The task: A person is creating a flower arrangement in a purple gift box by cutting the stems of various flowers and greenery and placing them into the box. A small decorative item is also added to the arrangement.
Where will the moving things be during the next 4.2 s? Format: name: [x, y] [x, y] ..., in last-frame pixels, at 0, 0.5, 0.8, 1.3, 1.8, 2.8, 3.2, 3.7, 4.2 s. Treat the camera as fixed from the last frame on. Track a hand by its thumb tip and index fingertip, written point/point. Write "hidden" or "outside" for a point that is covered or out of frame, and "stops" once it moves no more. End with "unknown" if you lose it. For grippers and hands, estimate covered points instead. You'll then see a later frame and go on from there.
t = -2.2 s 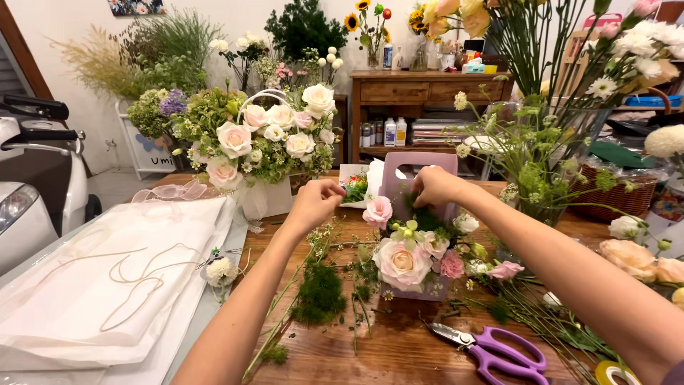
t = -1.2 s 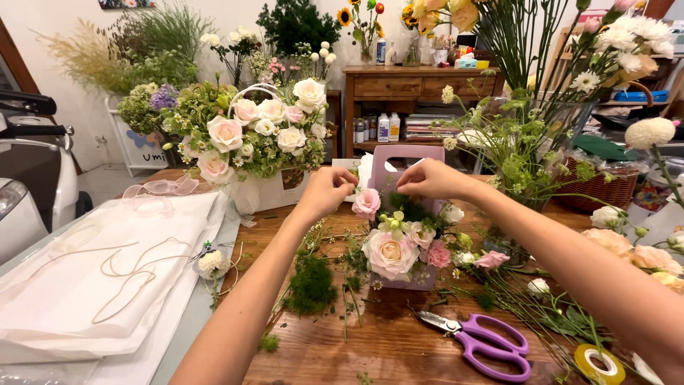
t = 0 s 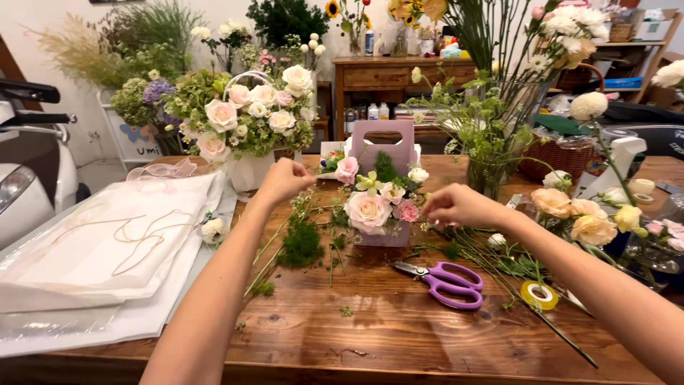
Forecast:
small green fern sprig: [385, 167] [385, 167] [385, 167] [385, 167] [392, 178] [394, 184] [390, 183] [388, 173] [392, 172]
bushy green fern clump: [300, 243] [324, 232] [307, 236] [313, 241] [321, 240] stops
left hand: [317, 183]/[315, 185] [318, 246]/[315, 238] [313, 215]/[302, 203] [311, 231]/[310, 220] [296, 251]/[308, 229] [295, 256]/[309, 230] [296, 255]/[308, 231] [297, 260]/[308, 228] [322, 151]/[326, 148]
right hand: [432, 217]/[424, 218] [437, 272]/[430, 271] [437, 269]/[431, 270] [394, 139]/[389, 130] [388, 184]/[392, 178] [392, 184]/[386, 189] [384, 193]/[386, 188] [383, 185]/[379, 186] [429, 163]/[420, 161]

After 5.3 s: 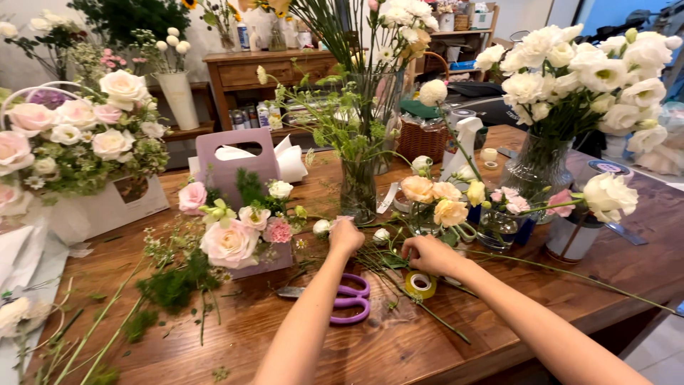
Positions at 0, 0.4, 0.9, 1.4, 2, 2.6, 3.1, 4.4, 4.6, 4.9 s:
purple-handled scissors: [340, 298] [340, 298] [340, 298] [340, 298] [340, 298] [329, 297] [373, 287] [399, 262] stops
pink lisianthus flower: [342, 222] [339, 228] [346, 221] [337, 224] [326, 199] [345, 197] [332, 195] [342, 199] stops
left hand: [359, 235]/[362, 238] [362, 243]/[350, 236] [354, 238]/[353, 235] [364, 247]/[358, 245] [359, 220]/[356, 222] [364, 225]/[358, 228] [349, 223]/[348, 224] [356, 228]/[354, 229] stops
right hand: [410, 264]/[404, 259] [415, 256]/[411, 255] [369, 277]/[368, 276] [382, 267]/[385, 272] [379, 257]/[392, 272] [339, 308]/[326, 279] [378, 295]/[363, 272] [400, 272]/[396, 243] stops

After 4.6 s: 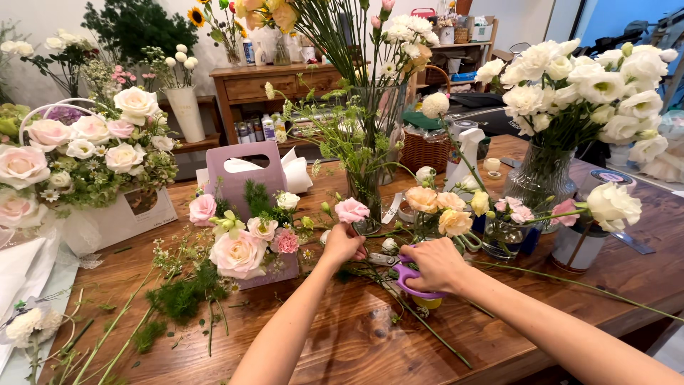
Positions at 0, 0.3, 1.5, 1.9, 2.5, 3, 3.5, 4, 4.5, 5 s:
purple-handled scissors: [406, 273] [406, 272] [378, 311] stops
pink lisianthus flower: [351, 211] [352, 213] [350, 237] [321, 183] [233, 153] [237, 189] [253, 198] [255, 205] stops
left hand: [364, 238]/[361, 239] [365, 239]/[363, 240] [345, 256]/[346, 251] [323, 214]/[325, 210] [208, 161]/[213, 154] [199, 174]/[206, 168] [196, 182]/[206, 176] [195, 186]/[204, 180] [199, 190]/[207, 184] [199, 192]/[207, 188]
right hand: [409, 281]/[403, 254] [410, 279]/[401, 256] [357, 287]/[356, 275] [321, 216]/[325, 209] [250, 166]/[250, 168] [243, 206]/[248, 196] [261, 212]/[265, 205] [262, 222]/[266, 214] [268, 224]/[270, 217] [265, 219]/[272, 212]

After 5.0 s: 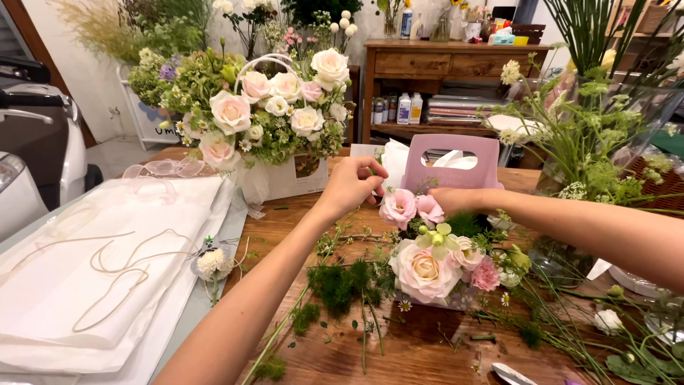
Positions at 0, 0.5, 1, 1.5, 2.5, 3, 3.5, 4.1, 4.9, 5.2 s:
small green fern sprig: [465, 226] [465, 226] [465, 226] [465, 226] [465, 226] [465, 226] [465, 226] [458, 214] stops
left hand: [379, 182]/[388, 179] [379, 187]/[388, 184] [381, 191]/[390, 190] [376, 170]/[384, 167] [381, 184]/[390, 181] [380, 178]/[389, 175] [383, 168]/[394, 163] [378, 169]/[389, 166] [405, 170]/[418, 165] [444, 157]/[454, 150]
right hand: [424, 223]/[431, 215] [419, 230]/[426, 224] [414, 236]/[419, 230] [493, 346]/[493, 335] [422, 235]/[421, 235] [439, 216]/[439, 221] [456, 198]/[447, 184] [451, 196]/[450, 188] [439, 187]/[434, 181] [477, 160]/[477, 165]

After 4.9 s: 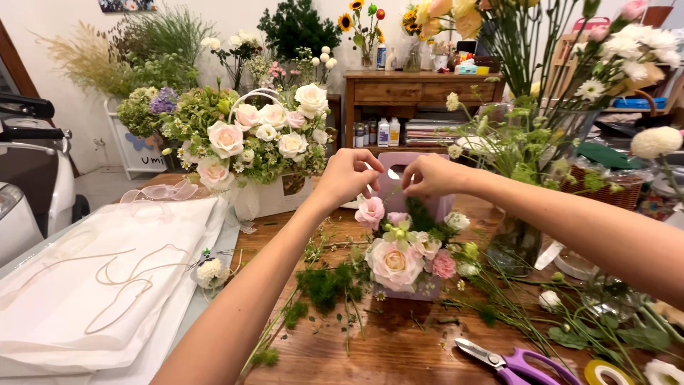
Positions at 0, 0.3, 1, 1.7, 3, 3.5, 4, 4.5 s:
Totoro decorative pick: [211, 271] [211, 271] [211, 271] [207, 268] [445, 211] [446, 111] [413, 106] [438, 135]
left hand: [373, 177]/[384, 173] [401, 166]/[409, 161] [335, 181]/[336, 177] [205, 299]/[201, 303] [453, 293]/[446, 273] [470, 172]/[462, 177] [429, 147]/[418, 152] [438, 173]/[430, 171]
right hand: [404, 192]/[401, 188] [426, 167]/[427, 171] [528, 277]/[518, 274] [317, 293]/[310, 295] [472, 220]/[485, 179] [521, 168]/[509, 143] [537, 210]/[525, 195] [516, 205]/[502, 198]

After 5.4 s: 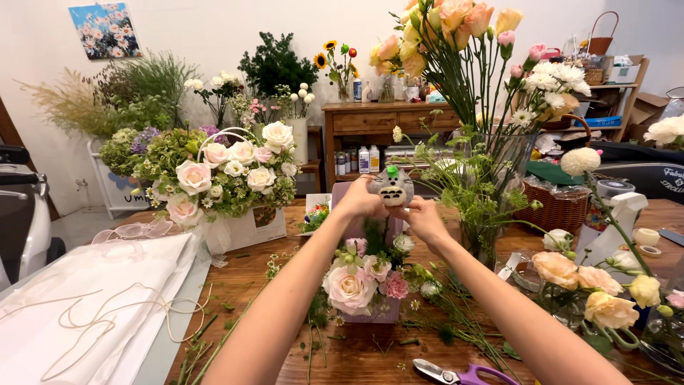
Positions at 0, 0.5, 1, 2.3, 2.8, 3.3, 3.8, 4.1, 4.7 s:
Totoro decorative pick: [392, 189] [387, 194] [386, 201] [388, 198] [388, 201] [385, 208] stops
left hand: [392, 215]/[385, 186] [391, 209]/[374, 187] [362, 182]/[354, 143] [398, 214]/[358, 182] [396, 215]/[356, 182] [393, 221]/[361, 194] [392, 221]/[362, 195] stops
right hand: [385, 210]/[387, 205] [382, 218]/[386, 213] [384, 222]/[390, 217] [387, 221]/[391, 217] [393, 227]/[394, 220] [398, 230]/[407, 218] [398, 231]/[404, 222] [400, 227]/[406, 219] [388, 216]/[396, 201]

